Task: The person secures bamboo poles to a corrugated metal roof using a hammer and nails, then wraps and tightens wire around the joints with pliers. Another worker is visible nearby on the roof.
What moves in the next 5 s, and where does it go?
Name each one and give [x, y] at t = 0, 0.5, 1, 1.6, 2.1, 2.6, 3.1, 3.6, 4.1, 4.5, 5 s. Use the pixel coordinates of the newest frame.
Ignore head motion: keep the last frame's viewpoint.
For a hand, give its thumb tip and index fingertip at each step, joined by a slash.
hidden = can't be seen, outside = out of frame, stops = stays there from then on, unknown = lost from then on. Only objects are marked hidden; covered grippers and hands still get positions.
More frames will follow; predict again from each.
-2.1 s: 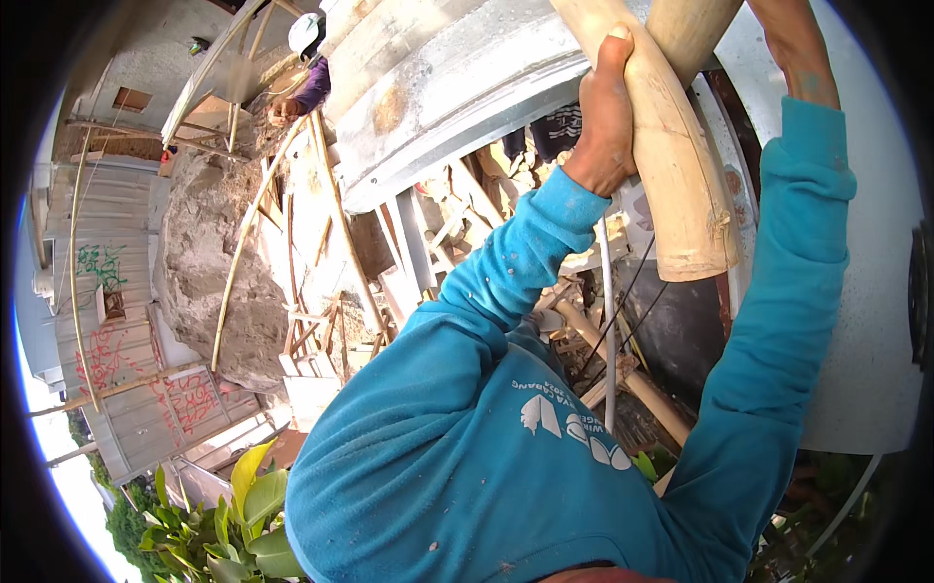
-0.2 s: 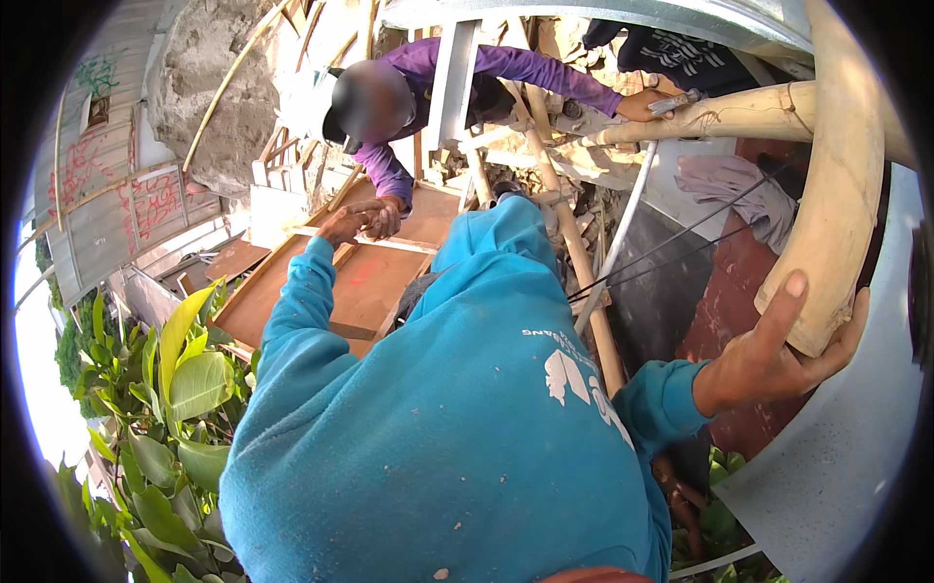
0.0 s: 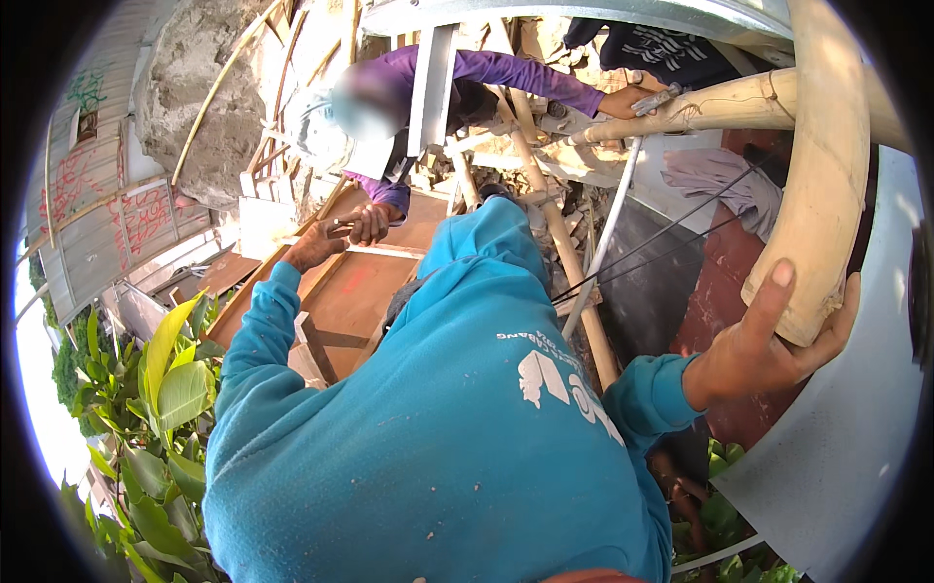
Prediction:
claw hammer with wooden handle: [652, 102] [652, 102] [644, 98] [646, 100] [578, 122] [642, 224] [735, 241] [738, 244] [738, 245] [776, 249] [811, 298]
long rusty nail: [347, 223] hidden hidden hidden hidden hidden hidden hidden [713, 96] [722, 114] [732, 136]
long pale bamboo pole: [829, 124] [823, 142] [819, 158] [812, 113] [818, 30] hidden hidden hidden hidden hidden hidden
left hand: [346, 238]/[359, 215] [451, 206]/[466, 192] [643, 111]/[625, 92] [639, 105]/[629, 91] [570, 120]/[553, 105] [594, 170]/[613, 125] [776, 159]/[774, 165] [767, 131]/[794, 141] [743, 103]/[775, 118] [707, 68]/[782, 124] [696, 65]/[781, 144]
right hand: [790, 258]/[850, 276] [776, 257]/[845, 275] [768, 254]/[844, 273] [747, 257]/[830, 268] [754, 245]/[831, 256] [760, 244]/[829, 253] [754, 234]/[824, 236] [736, 266]/[827, 235] [712, 328]/[823, 283] [700, 320]/[721, 321] [749, 284]/[797, 273]

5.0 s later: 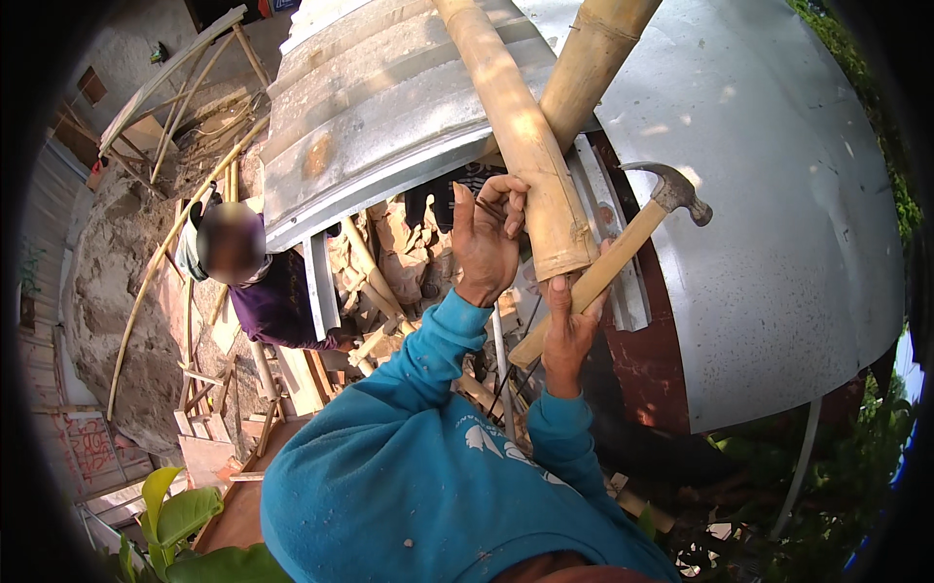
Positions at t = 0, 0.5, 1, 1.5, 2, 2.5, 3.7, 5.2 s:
claw hammer with wooden handle: [620, 251] [634, 255] [635, 257] [628, 266] [629, 268] [630, 273] [643, 260] [903, 397]
long rusty nail: [489, 210] [490, 210] [452, 236] [438, 321] [328, 338] [358, 386] [441, 133] [459, 130]
long rusty nail: hidden hidden hidden [451, 343] [390, 405] [371, 417] hidden hidden
long pale bamboo pole: [504, 95] [501, 91] [510, 119] [529, 155] [534, 164] [533, 163] [501, 92] [478, 56]
left hand: [448, 187]/[521, 190] [460, 189]/[519, 188] [453, 221]/[471, 189] [432, 292]/[464, 286] [323, 364]/[348, 293] [308, 408]/[360, 354] [443, 132]/[450, 126] [453, 128]/[460, 107]
right hand: [564, 281]/[607, 252] [557, 272]/[601, 246] [562, 270]/[605, 246] [565, 267]/[614, 242] [569, 265]/[619, 243] [567, 265]/[620, 245] [568, 269]/[612, 248] [888, 429]/[897, 397]

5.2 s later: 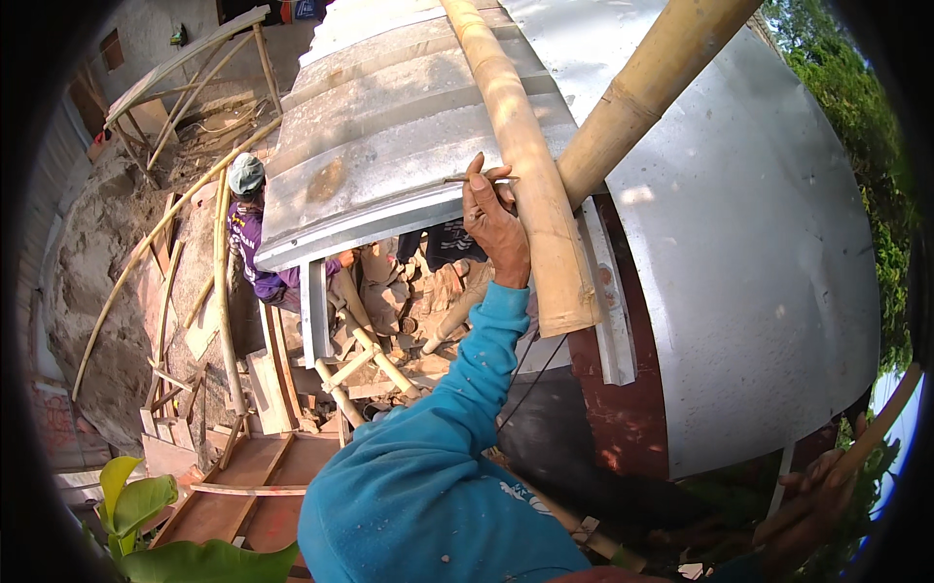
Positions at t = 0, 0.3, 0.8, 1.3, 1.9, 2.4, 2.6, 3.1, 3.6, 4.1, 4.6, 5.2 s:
claw hammer with wooden handle: [873, 434] [896, 380] [692, 21] [459, 58] [408, 115] [365, 84] [418, 146] [484, 147] [496, 125] [803, 61] [732, 35] outside
long rusty nail: [479, 179] [485, 174] [480, 176] [484, 172] [488, 172] [490, 170] [485, 172] [489, 168] stops
long pale bamboo pole: [508, 109] [512, 108] [505, 104] [504, 101] [515, 124] [514, 114] [491, 74] [494, 77] [496, 73] [520, 131] [522, 140] [497, 87]
left hand: [475, 177]/[481, 156] [484, 173]/[489, 151] [479, 167]/[485, 145] [485, 165]/[491, 145] [488, 166]/[496, 147] [493, 167]/[501, 148] [486, 168]/[494, 148] [488, 168]/[499, 154] [490, 166]/[499, 149] [479, 191]/[506, 187] [501, 196]/[540, 199] [569, 225]/[571, 224]
right hand: [858, 463]/[867, 435] [888, 399]/[902, 369] [809, 170]/[804, 119] [647, 104]/[578, 48] [551, 107]/[434, 76] [549, 102]/[427, 65] [546, 140]/[454, 110] [553, 142]/[475, 107] [589, 112]/[516, 80] [756, 66]/[779, 62] [685, 18]/[720, 18] [682, 22]/[763, 20]

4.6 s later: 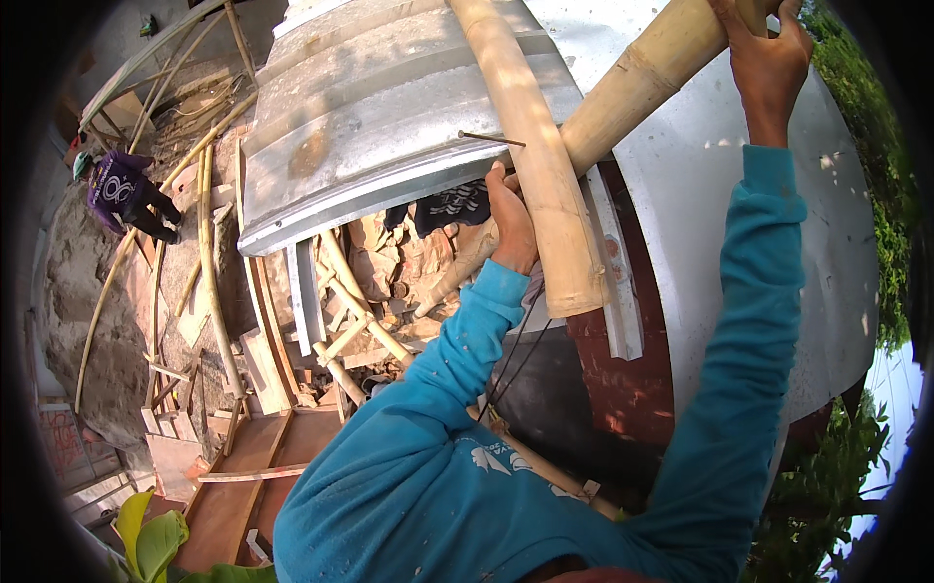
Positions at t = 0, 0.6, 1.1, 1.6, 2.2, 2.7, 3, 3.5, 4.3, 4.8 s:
claw hammer with wooden handle: [759, 12] outside outside [544, 48] outside [462, 5] hidden hidden outside [566, 53]
long pale bamboo pole: [518, 102] [491, 46] [499, 67] [511, 86] [508, 72] [506, 65] [498, 66] [496, 62] [502, 70] [499, 48]
left hand: [497, 163]/[538, 165] [574, 196]/[573, 192] [571, 191]/[574, 191] [578, 190]/[579, 184] [581, 192]/[583, 189] [582, 187]/[583, 183] [569, 186]/[576, 183] stops
right hand: outside outside/[788, 1] [756, 45]/[774, 37] [702, 131]/[723, 111] [662, 52]/[670, 11] [642, 5]/outside [603, 38]/outside [640, 51]/[657, 18] outside [683, 88]/[694, 60]

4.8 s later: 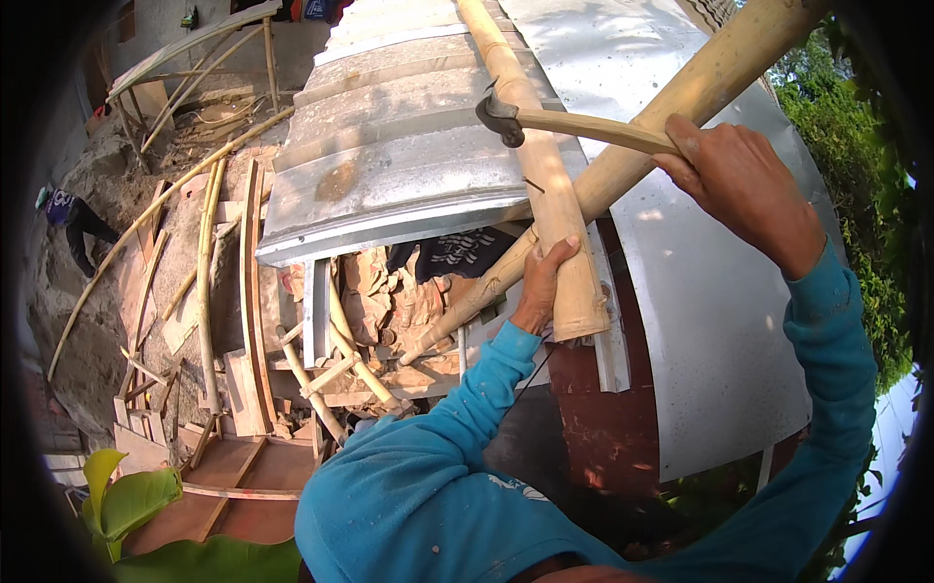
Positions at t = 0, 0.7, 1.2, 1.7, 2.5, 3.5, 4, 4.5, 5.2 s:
claw hammer with wooden handle: [584, 127] [589, 151] [573, 171] [514, 92] hidden hidden [818, 107] [646, 427] [512, 524]
long pale bamboo pole: [525, 117] [526, 121] [522, 129] [516, 131] [533, 152] [536, 151] [534, 156] [530, 140] [557, 122]
left hand: [573, 236]/[576, 237] [573, 241]/[576, 240] [569, 241]/[571, 239] [567, 237]/[572, 235] [576, 250]/[578, 247] [581, 251]/[583, 249] [572, 253]/[577, 250] [539, 239]/[553, 246] [588, 185]/[550, 141]
right hand: [666, 156]/[676, 134] [662, 154]/[665, 126] [648, 167]/[649, 137] [632, 139]/[647, 117] [671, 74]/[669, 43] [752, 46]/[750, 33] [811, 159]/[826, 147] outside [508, 509]/[503, 505]

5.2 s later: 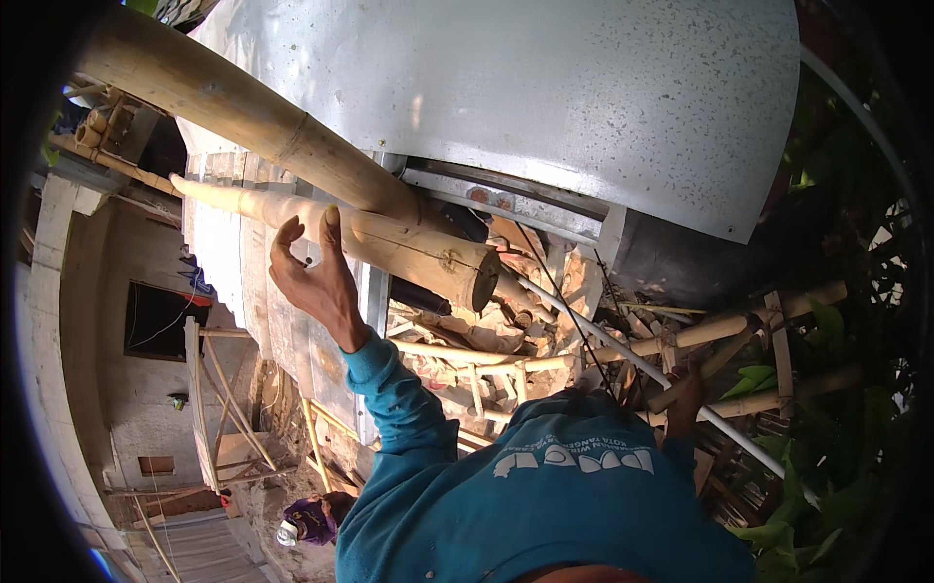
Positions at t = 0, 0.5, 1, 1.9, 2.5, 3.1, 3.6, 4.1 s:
claw hammer with wooden handle: [708, 367] [710, 345] [707, 340] hidden hidden hidden [653, 311] [618, 309]
left hand: [333, 207]/[295, 225] [312, 97]/[267, 125] [313, 100]/[266, 129] [355, 77]/[305, 98] [328, 95]/[286, 117] [328, 96]/[281, 117] [345, 77]/[298, 107] [315, 93]/[275, 125]
right hand: [691, 360]/[686, 360] [692, 334]/[691, 334] [677, 340]/[675, 343] [678, 291]/[674, 292] [444, 180]/[449, 177] [414, 182]/[424, 180] [628, 288]/[629, 283] [573, 345]/[580, 358]

